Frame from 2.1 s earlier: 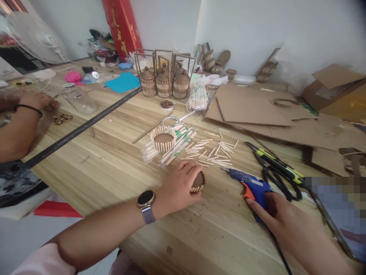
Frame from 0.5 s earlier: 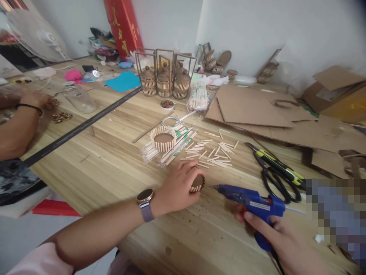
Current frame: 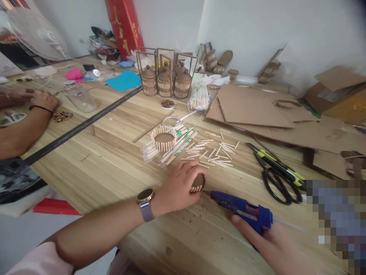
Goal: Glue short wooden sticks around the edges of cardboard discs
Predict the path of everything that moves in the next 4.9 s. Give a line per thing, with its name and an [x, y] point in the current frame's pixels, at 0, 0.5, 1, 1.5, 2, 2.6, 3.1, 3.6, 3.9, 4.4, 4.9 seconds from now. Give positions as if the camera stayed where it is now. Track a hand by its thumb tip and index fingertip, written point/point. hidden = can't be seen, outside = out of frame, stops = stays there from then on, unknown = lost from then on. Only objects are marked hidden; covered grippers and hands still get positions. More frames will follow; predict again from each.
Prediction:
blue hot glue gun: [246, 212] [242, 212] [241, 212] [241, 212] [241, 211] [240, 211] [252, 205] [257, 192] stops
right hand: [232, 214]/[229, 207] [230, 214]/[228, 209] [229, 214]/[226, 206] [229, 214]/[225, 205] [229, 213]/[225, 204] [229, 213]/[225, 205] [235, 204]/[234, 213] [264, 197]/[271, 217] [264, 200]/[268, 209] [262, 213]/[270, 222] [232, 178]/[228, 180]

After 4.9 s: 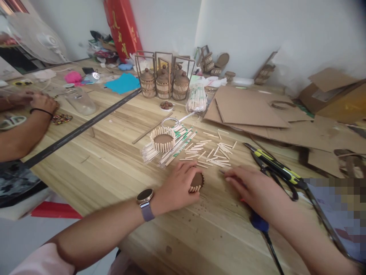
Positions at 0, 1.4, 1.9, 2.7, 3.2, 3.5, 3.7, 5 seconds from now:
short wooden stick: hidden [209, 194] [208, 188] [203, 188] [202, 188] [202, 188] [202, 188] hidden
right hand: [230, 177]/[226, 180] [222, 196]/[213, 195] [211, 190]/[206, 193] [205, 188]/[200, 193] [205, 187]/[200, 192] [204, 187]/[199, 192] [204, 187]/[199, 191] [248, 201]/[261, 204]

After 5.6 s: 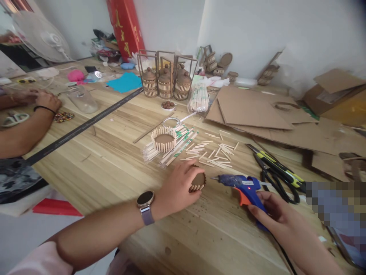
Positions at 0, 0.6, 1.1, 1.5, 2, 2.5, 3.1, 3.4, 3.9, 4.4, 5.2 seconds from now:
blue hot glue gun: [247, 189] [263, 197] [257, 200] [250, 206] [244, 210] [243, 211] [241, 211] [241, 211] [241, 211] [241, 211] [246, 209]
left hand: [197, 190]/[204, 172] [200, 189]/[204, 189] [198, 189]/[201, 190] [197, 189]/[202, 190] [195, 189]/[202, 183] stops
right hand: [246, 204]/[247, 199] [249, 206]/[248, 207] [243, 210]/[236, 211] [235, 214]/[231, 213] [232, 215]/[227, 212] [230, 216]/[225, 210] [230, 215]/[225, 209] [229, 216]/[226, 209] [230, 216]/[226, 210] [231, 214]/[226, 208] [232, 213]/[227, 204]

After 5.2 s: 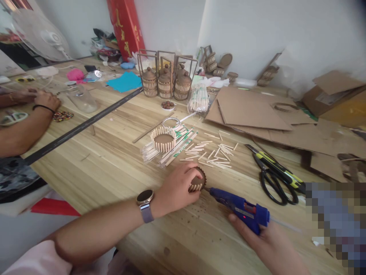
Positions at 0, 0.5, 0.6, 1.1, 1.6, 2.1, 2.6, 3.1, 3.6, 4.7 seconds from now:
blue hot glue gun: [245, 209] [242, 211] [242, 211] [240, 211] [240, 211] [256, 201] [261, 189] [258, 188] stops
short wooden stick: hidden hidden hidden hidden hidden hidden hidden hidden [212, 173] [211, 190]
right hand: [231, 213]/[226, 204] [230, 214]/[224, 206] [230, 215]/[225, 208] [229, 214]/[223, 206] [228, 214]/[223, 208] [242, 204]/[237, 202] [264, 201]/[261, 202] [229, 185]/[219, 174] [220, 182]/[217, 189] [212, 188]/[209, 193]

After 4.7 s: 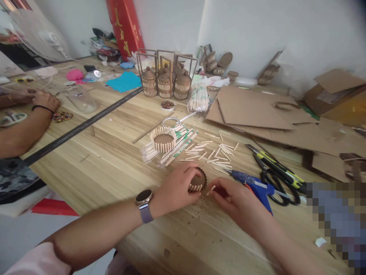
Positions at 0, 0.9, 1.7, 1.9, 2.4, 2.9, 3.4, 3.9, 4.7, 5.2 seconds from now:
blue hot glue gun: [259, 189] [259, 189] [259, 189] [259, 189] [259, 189] [259, 189] [259, 189] [258, 189] [251, 188] [254, 186]
short wooden stick: [211, 190] [205, 188] [204, 187] [204, 187] [204, 188] [204, 187] hidden hidden hidden hidden
right hand: [213, 189]/[209, 194] [207, 189]/[203, 193] [206, 188]/[202, 193] [206, 187]/[202, 193] [206, 187]/[202, 193] [205, 188]/[202, 193] [218, 187]/[214, 188] [250, 194]/[264, 199] [249, 199]/[259, 196] [252, 198]/[264, 193]

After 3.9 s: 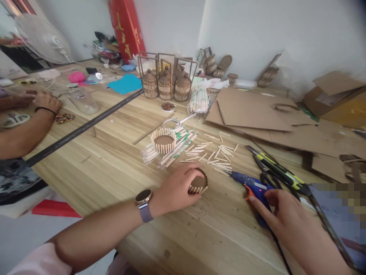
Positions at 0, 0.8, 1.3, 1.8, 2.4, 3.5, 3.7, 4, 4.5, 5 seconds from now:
blue hot glue gun: [257, 190] [251, 189] [253, 187] [252, 196] [251, 207] [247, 213] stops
left hand: [197, 193]/[204, 179] [204, 193]/[205, 194] [203, 193]/[203, 194] [202, 193]/[202, 193] [200, 192]/[202, 193] stops

